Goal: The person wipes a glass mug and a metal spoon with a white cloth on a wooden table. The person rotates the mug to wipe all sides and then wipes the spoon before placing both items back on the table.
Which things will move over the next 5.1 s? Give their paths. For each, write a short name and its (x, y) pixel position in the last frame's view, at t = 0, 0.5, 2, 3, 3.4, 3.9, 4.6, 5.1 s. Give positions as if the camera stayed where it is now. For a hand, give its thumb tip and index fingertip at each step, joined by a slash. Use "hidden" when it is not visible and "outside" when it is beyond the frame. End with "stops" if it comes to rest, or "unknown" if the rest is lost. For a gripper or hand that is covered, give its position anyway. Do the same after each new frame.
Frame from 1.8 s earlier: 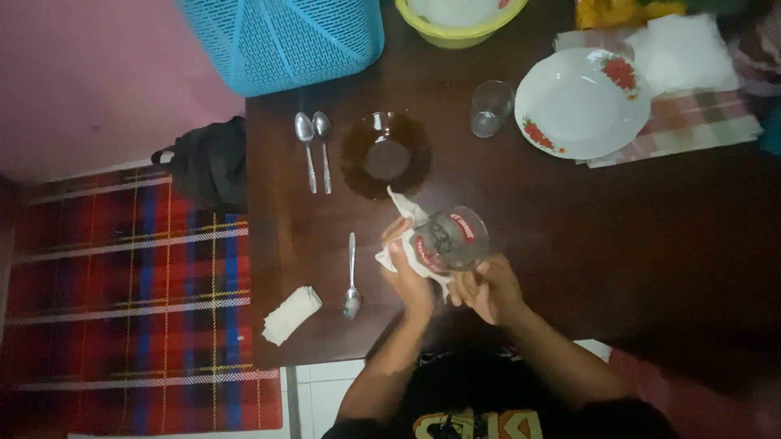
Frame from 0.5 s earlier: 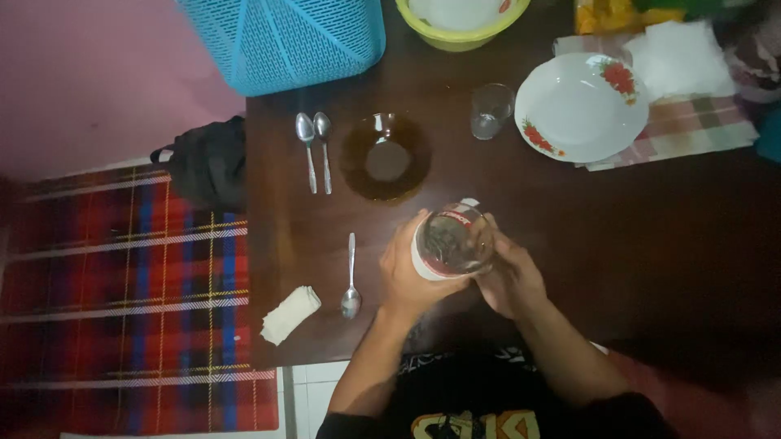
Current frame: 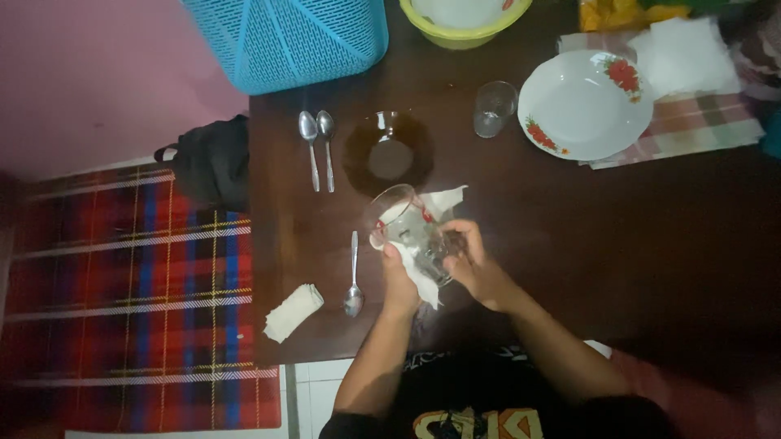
clear glass mug with red logo: (412, 232) (441, 221) (454, 236) (453, 219) (455, 213) (432, 215) (458, 203) (448, 209)
white wiping cloth: (422, 259) (432, 270) (441, 278) (436, 257) (423, 262) (427, 255) (442, 244) (426, 239)
left hand: (400, 235)/(411, 215) (395, 254)/(428, 232) (388, 241)/(418, 246) (392, 232)/(385, 225) (392, 222)/(404, 228) (389, 225)/(384, 230) (415, 226)/(413, 218) (400, 227)/(413, 224)
right hand: (442, 261)/(446, 231) (441, 262)/(466, 212) (442, 262)/(473, 208) (434, 267)/(465, 207) (428, 256)/(462, 198) (427, 258)/(454, 196) (433, 248)/(475, 193) (433, 244)/(474, 193)

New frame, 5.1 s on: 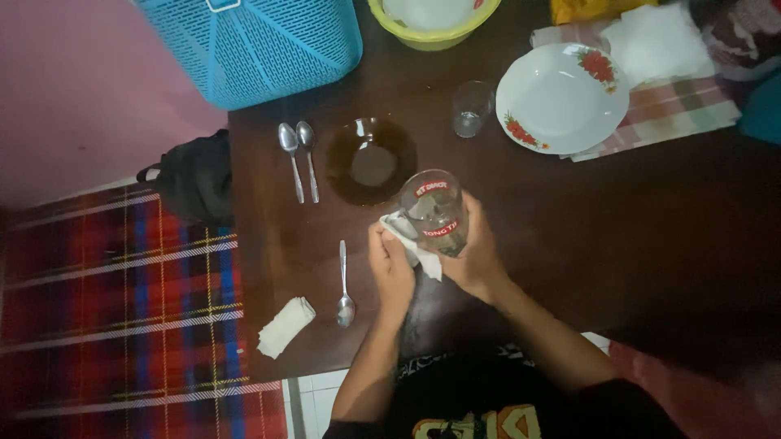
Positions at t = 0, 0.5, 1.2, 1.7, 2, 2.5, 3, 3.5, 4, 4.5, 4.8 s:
clear glass mug with red logo: (433, 212) (428, 216) (430, 217) (425, 224) (428, 221) (428, 226) (430, 227) (427, 230) (422, 231) (424, 229) (444, 216)
white wiping cloth: (412, 244) (404, 246) (411, 245) (403, 248) (408, 255) (410, 259) (410, 256) (405, 254) (395, 251) (400, 250) (421, 257)
left hand: (386, 233)/(399, 229) (395, 242)/(379, 224) (397, 238)/(388, 221) (392, 250)/(392, 238) (401, 250)/(390, 234) (396, 250)/(388, 234) (396, 247)/(391, 232) (390, 246)/(389, 229) (374, 250)/(385, 235) (388, 245)/(374, 236) (417, 255)/(399, 240)
right hand: (420, 248)/(457, 194) (420, 253)/(450, 198) (422, 264)/(453, 202) (431, 270)/(448, 206) (422, 263)/(452, 205) (425, 266)/(450, 207) (427, 266)/(452, 213) (433, 269)/(445, 211) (427, 273)/(446, 215) (430, 270)/(446, 212) (426, 257)/(454, 199)

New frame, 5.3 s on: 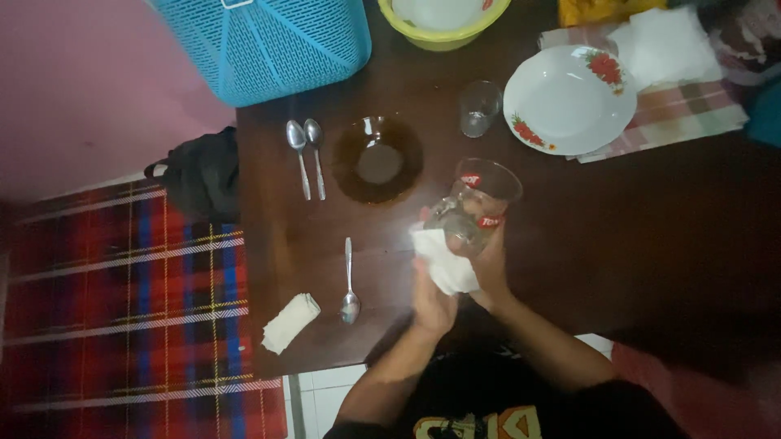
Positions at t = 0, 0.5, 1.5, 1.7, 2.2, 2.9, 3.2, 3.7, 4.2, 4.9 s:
clear glass mug with red logo: (477, 205) (465, 235) (460, 262) (466, 248) (454, 246) (440, 246) (471, 235) (467, 233) (454, 224) (462, 217)
white wiping cloth: (444, 262) (399, 244) (406, 236) (411, 244) (404, 245) (381, 275) (434, 263) (423, 277) (444, 242) (438, 223)
left hand: (411, 251)/(438, 213) (397, 265)/(421, 201) (407, 241)/(441, 197) (403, 231)/(442, 203) (392, 233)/(421, 214) (374, 240)/(399, 230) (420, 240)/(424, 233) (430, 244)/(422, 234) (423, 233)/(420, 201) (441, 238)/(431, 218)
right hand: (432, 242)/(469, 197) (432, 272)/(448, 217) (441, 268)/(463, 208) (427, 276)/(453, 204) (431, 282)/(463, 207) (447, 267)/(473, 202) (446, 265)/(494, 191) (439, 284)/(472, 193) (446, 260)/(463, 196) (447, 247)/(475, 188)

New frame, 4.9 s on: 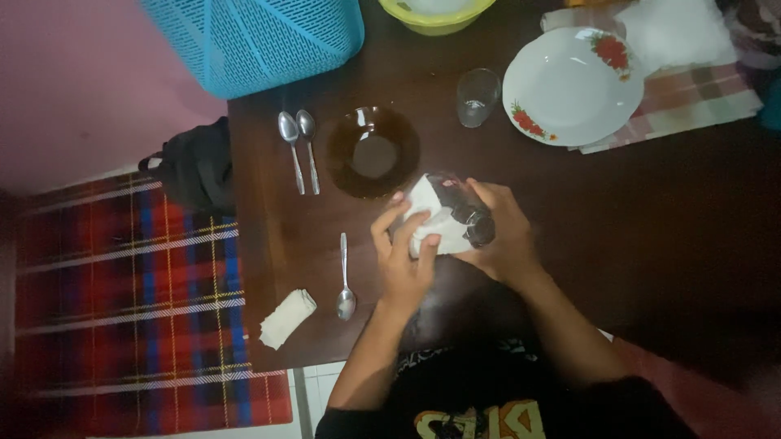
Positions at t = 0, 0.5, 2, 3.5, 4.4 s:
clear glass mug with red logo: (459, 212) (447, 215) (445, 223) (448, 210) (457, 179)
white wiping cloth: (433, 219) (431, 216) (423, 219) (404, 225) (443, 241)
left hand: (436, 234)/(427, 214) (431, 228)/(431, 232) (427, 242)/(423, 249) (403, 228)/(400, 213) (421, 226)/(432, 222)
right hand: (444, 242)/(471, 183) (441, 231)/(442, 191) (440, 244)/(440, 197) (439, 253)/(463, 183) (432, 219)/(474, 157)

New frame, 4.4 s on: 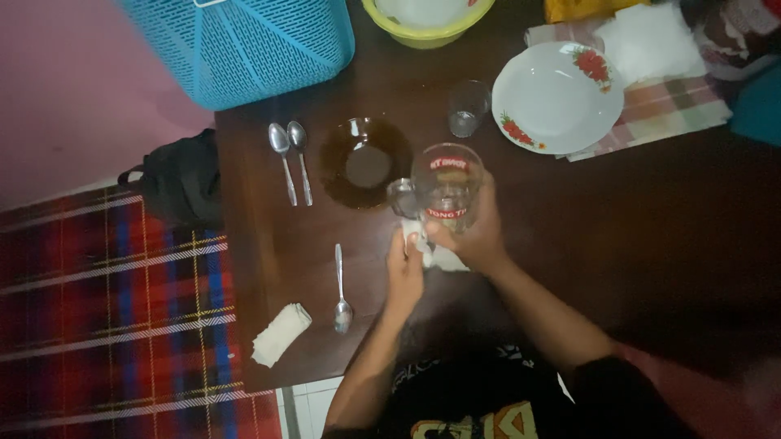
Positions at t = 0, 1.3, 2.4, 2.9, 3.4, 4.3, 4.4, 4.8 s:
clear glass mug with red logo: (445, 189) (372, 57) (379, 57) stops
white wiping cloth: (432, 250) (428, 239) (422, 231) (402, 239) (422, 244) (419, 240) (418, 239) (434, 214)
metal spoon: (340, 291) (340, 291) (340, 291) (340, 291) (339, 265) (344, 260) (349, 246) (395, 226)
left hand: (411, 236)/(421, 232) (403, 226)/(408, 225) (394, 224)/(403, 223) (387, 229)/(382, 228) (355, 270)/(328, 259) (354, 258)/(351, 256) (356, 240)/(355, 244) (400, 215)/(404, 221)
right hand: (422, 228)/(462, 168) (358, 76)/(385, 31) (378, 98)/(406, 68) (389, 241)/(400, 237) (419, 224)/(416, 224) (417, 220)/(408, 219) (414, 216)/(403, 217) (424, 194)/(422, 172)

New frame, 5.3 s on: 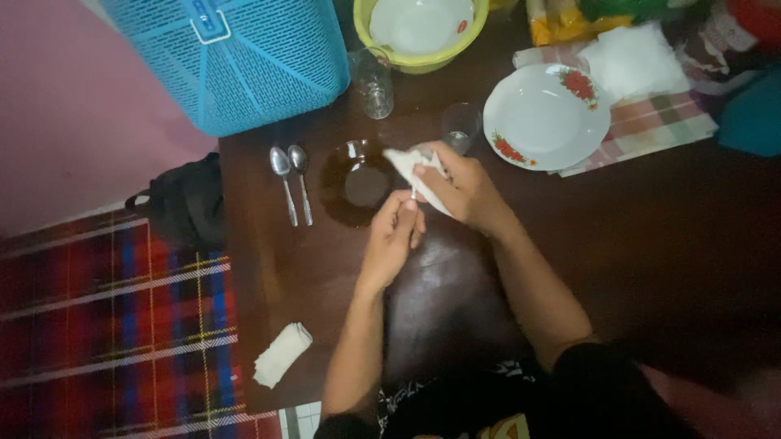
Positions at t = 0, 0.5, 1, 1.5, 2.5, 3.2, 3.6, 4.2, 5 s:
white wiping cloth: (417, 173) (454, 149) (438, 151) (426, 170) (442, 148) (432, 164) (436, 162) (442, 159) (433, 163)
metal spoon: (414, 195) (439, 179) (417, 169) (422, 168) (441, 186) (448, 188) (447, 193) (455, 198) (445, 197)
left hand: (411, 203)/(427, 200) (436, 193)/(452, 192) (415, 186)/(430, 186) (430, 193)/(440, 189) (442, 192)/(456, 203) (445, 194)/(457, 213) (442, 197)/(455, 209) (465, 210)/(472, 219) (449, 205)/(455, 213)
right hand: (419, 169)/(414, 161) (471, 134)/(445, 109) (449, 161)/(447, 138) (432, 158)/(447, 129) (455, 147)/(454, 123) (450, 148)/(446, 160) (440, 148)/(444, 171) (448, 155)/(447, 175) (431, 162)/(443, 191)

